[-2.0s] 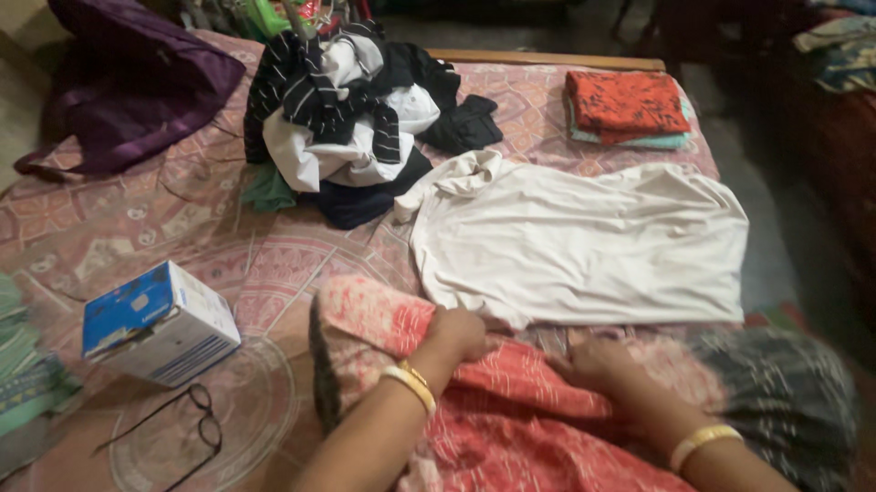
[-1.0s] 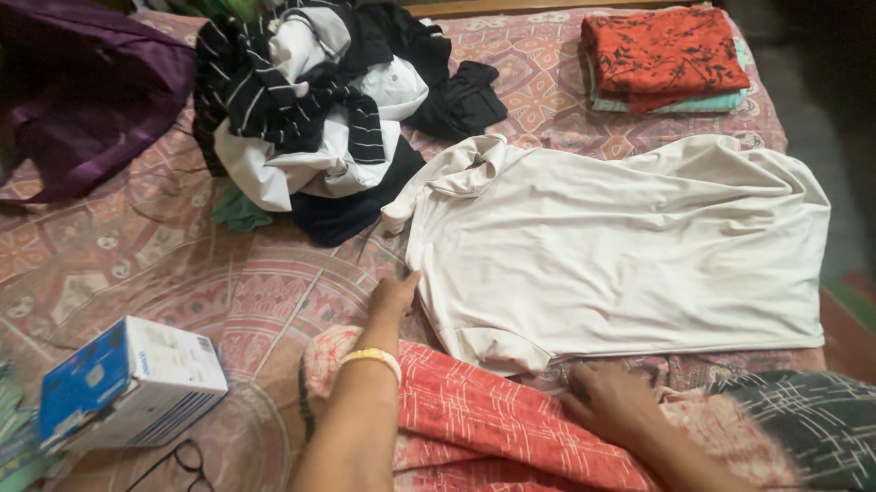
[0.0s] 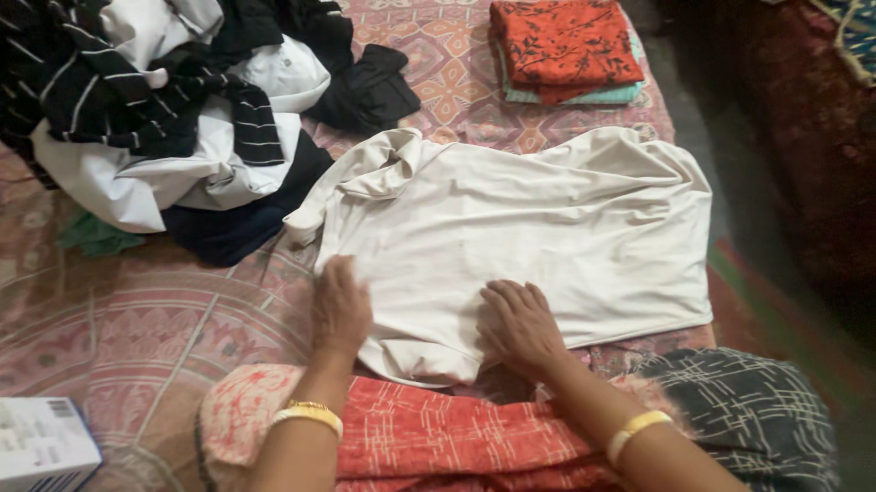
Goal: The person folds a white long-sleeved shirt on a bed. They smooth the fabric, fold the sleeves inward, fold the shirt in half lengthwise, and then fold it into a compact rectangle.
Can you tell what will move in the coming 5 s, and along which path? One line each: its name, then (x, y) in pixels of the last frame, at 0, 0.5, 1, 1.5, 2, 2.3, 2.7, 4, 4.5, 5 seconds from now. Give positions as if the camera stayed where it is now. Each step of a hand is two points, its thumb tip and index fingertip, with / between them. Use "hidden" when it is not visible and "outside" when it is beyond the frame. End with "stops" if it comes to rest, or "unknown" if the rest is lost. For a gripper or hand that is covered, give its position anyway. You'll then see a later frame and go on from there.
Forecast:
white long-sleeved shirt: (513, 246) (499, 242) (495, 238) (503, 240) (516, 235) (519, 236) (517, 240) (510, 248) (510, 227) (510, 228)
left hand: (365, 287)/(345, 259) (404, 309)/(371, 269) (393, 301)/(359, 262) (374, 316)/(329, 295) (387, 341)/(391, 318) (367, 326)/(378, 315) (379, 340)/(387, 322) (369, 338)/(376, 326) (347, 258)/(352, 248) (378, 250)/(348, 248)
right hand: (481, 329)/(487, 291) (562, 277)/(587, 239) (629, 264)/(669, 239) (664, 287)/(695, 294) (683, 286)/(701, 280) (698, 282)/(713, 273) (675, 289)/(683, 278) (703, 294)/(700, 288) (654, 260)/(662, 242) (670, 252)/(676, 229)

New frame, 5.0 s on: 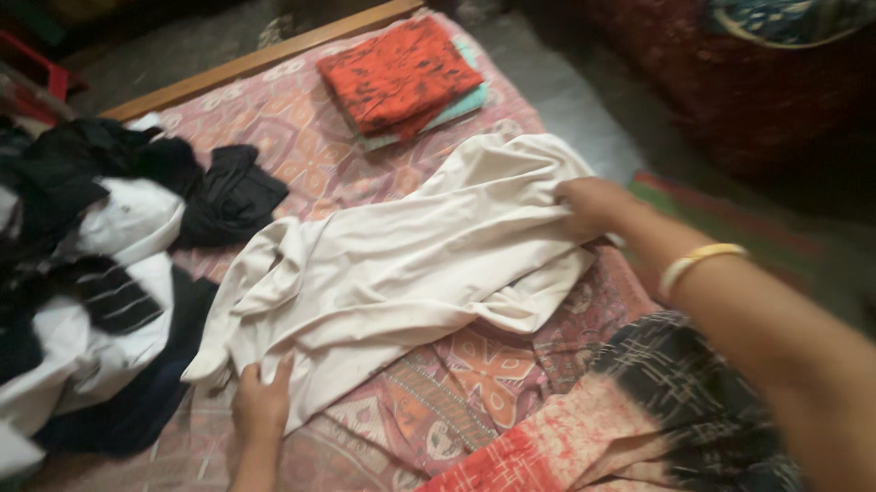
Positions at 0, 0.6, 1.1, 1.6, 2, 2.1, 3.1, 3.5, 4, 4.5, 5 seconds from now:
white long-sleeved shirt: (411, 273) (434, 266) (393, 269) (385, 277) (360, 290) (375, 283) (397, 263) (405, 260) (409, 274) (379, 301) (386, 301)
left hand: (292, 355)/(264, 364) (294, 363)/(262, 362) (312, 379)/(282, 368) (324, 379)/(304, 376) (319, 380)/(286, 368) (319, 381)/(286, 370) (295, 406)/(303, 354) (271, 409)/(291, 365) (255, 442)/(262, 390) (338, 403)/(247, 407) (340, 409)/(247, 413)
right hand: (565, 230)/(562, 204) (580, 192)/(572, 170) (460, 339)/(465, 303) (511, 265)/(509, 244) (318, 175)/(294, 164) (340, 198)/(313, 187) (499, 286)/(487, 262) (501, 287)/(477, 261) (483, 343)/(458, 308) (587, 254)/(584, 213) (603, 208)/(601, 197)

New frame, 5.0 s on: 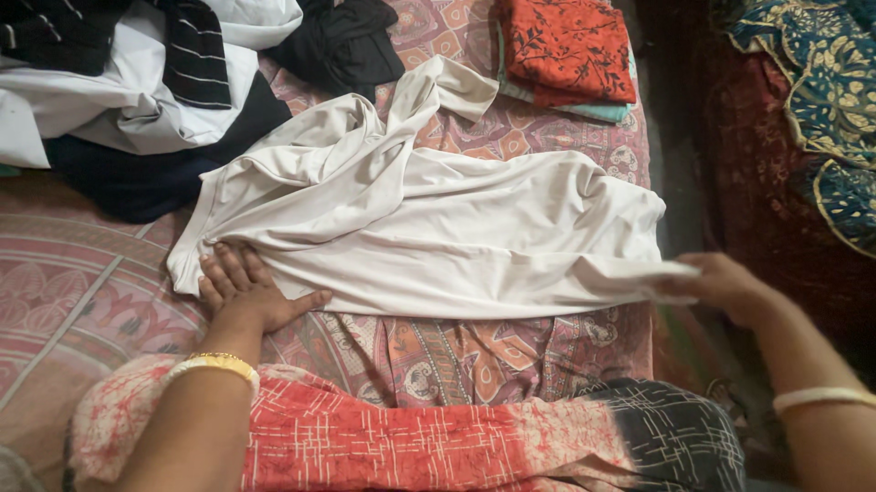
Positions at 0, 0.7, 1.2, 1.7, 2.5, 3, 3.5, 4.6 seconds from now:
white long-sleeved shirt: (431, 235) (428, 237) (428, 240) (444, 239) (472, 237) (474, 236) (466, 237) (465, 236)
left hand: (328, 299)/(243, 245) (328, 299)/(243, 244) (325, 296)/(240, 241) (326, 296)/(242, 238) (272, 298)/(283, 287) (292, 304)/(287, 295) (187, 297)/(182, 297) (316, 268)/(262, 248)
right hand: (665, 287)/(666, 277) (662, 261)/(659, 276) (657, 263)/(656, 264) (589, 274)/(620, 253) (489, 299)/(509, 258) stops

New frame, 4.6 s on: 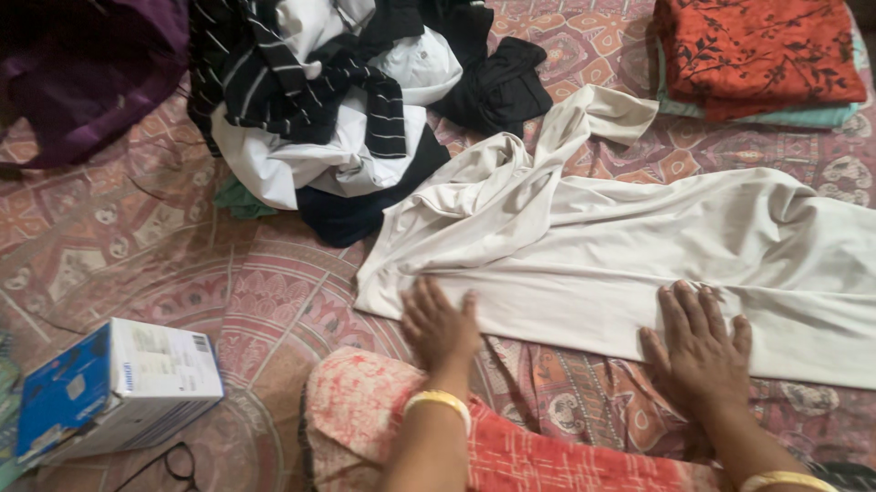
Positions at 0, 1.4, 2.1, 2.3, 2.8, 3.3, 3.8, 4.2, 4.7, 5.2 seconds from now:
white long-sleeved shirt: (616, 260) (570, 261) (573, 244) (566, 242) (561, 244) (562, 244) (572, 251) (570, 247) (574, 249) (569, 255)
left hand: (468, 290)/(424, 272) (450, 292)/(402, 283) (458, 288)/(410, 279) (457, 287)/(410, 279) (457, 287)/(410, 280) (448, 278)/(405, 280) (456, 290)/(396, 288) (452, 297)/(396, 290) (458, 299)/(394, 289) (452, 296)/(396, 289)
right hand: (646, 330)/(669, 286) (745, 327)/(798, 281) (571, 234)/(564, 193) (523, 199)/(505, 169) (547, 184)/(545, 169) (617, 206)/(603, 200) (634, 291)/(626, 275) (633, 242)/(657, 218) (665, 181)/(703, 157) (795, 293)/(822, 253)

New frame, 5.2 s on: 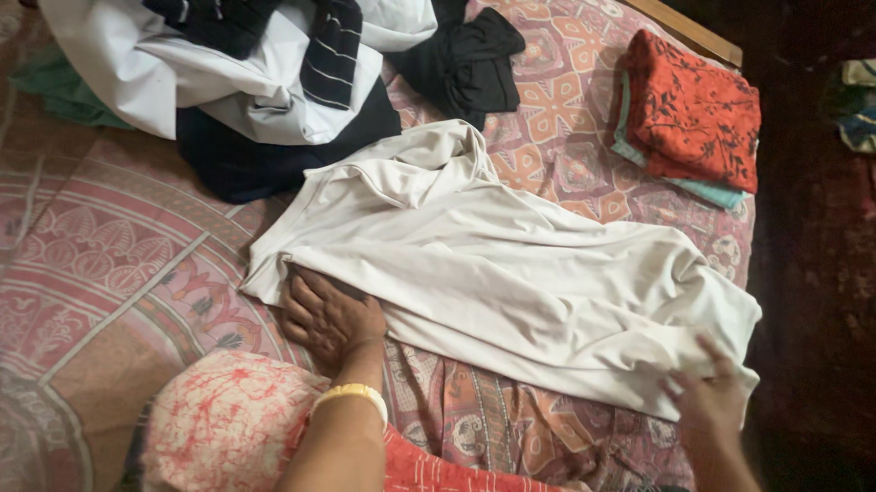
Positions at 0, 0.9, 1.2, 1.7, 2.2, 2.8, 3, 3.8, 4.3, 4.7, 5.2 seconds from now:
white long-sleeved shirt: (504, 280) (494, 285) (495, 285) (493, 282) (498, 283) (527, 293) (517, 276) (531, 286) (528, 286) (542, 290) (546, 295)
left hand: (363, 290)/(297, 267) (366, 284)/(294, 272) (367, 285)/(296, 271) (366, 282)/(297, 266) (367, 284)/(298, 267) (320, 242)/(313, 257) (312, 230)/(302, 248) (464, 246)/(442, 232) (461, 247)/(441, 228) (492, 314)/(501, 282) (415, 288)/(402, 230)
right hand: (677, 367)/(702, 336) (685, 370)/(685, 315) (697, 364)/(698, 322) (720, 398)/(736, 366) (700, 358)/(708, 368) (745, 334)/(755, 331) (697, 359)/(715, 354) (690, 378)/(701, 387) (694, 371)/(712, 382) (587, 352)/(606, 321) (615, 366)/(651, 342)

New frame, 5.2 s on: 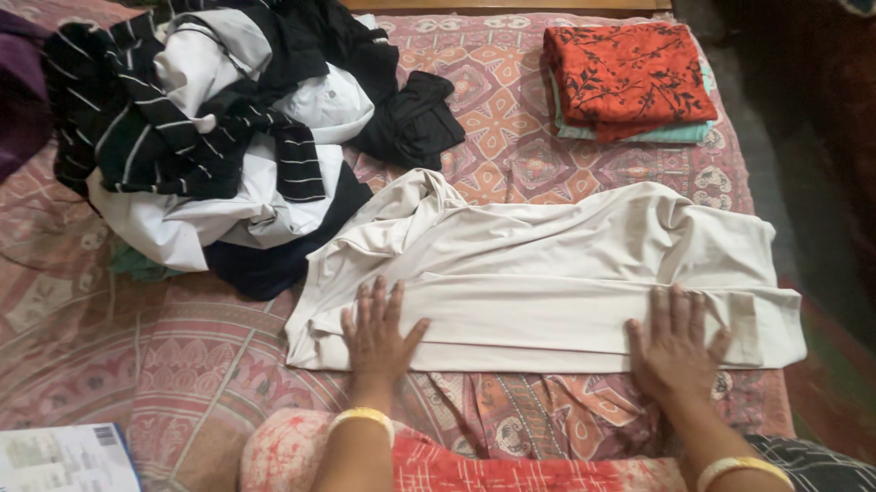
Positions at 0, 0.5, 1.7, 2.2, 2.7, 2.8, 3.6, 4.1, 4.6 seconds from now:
white long-sleeved shirt: (541, 284) (564, 288) (580, 300) (565, 291) (559, 296) (559, 295) stops
left hand: (428, 323)/(399, 280) (417, 295)/(380, 265) (374, 218)/(365, 193) (347, 257)/(329, 226) (333, 216)/(306, 188) (321, 199)/(295, 182) (343, 249)/(310, 236) (331, 234)/(307, 237) (429, 302)/(426, 269)
right hand: (632, 322)/(660, 286) (647, 330)/(678, 297) (649, 338)/(681, 304) stops

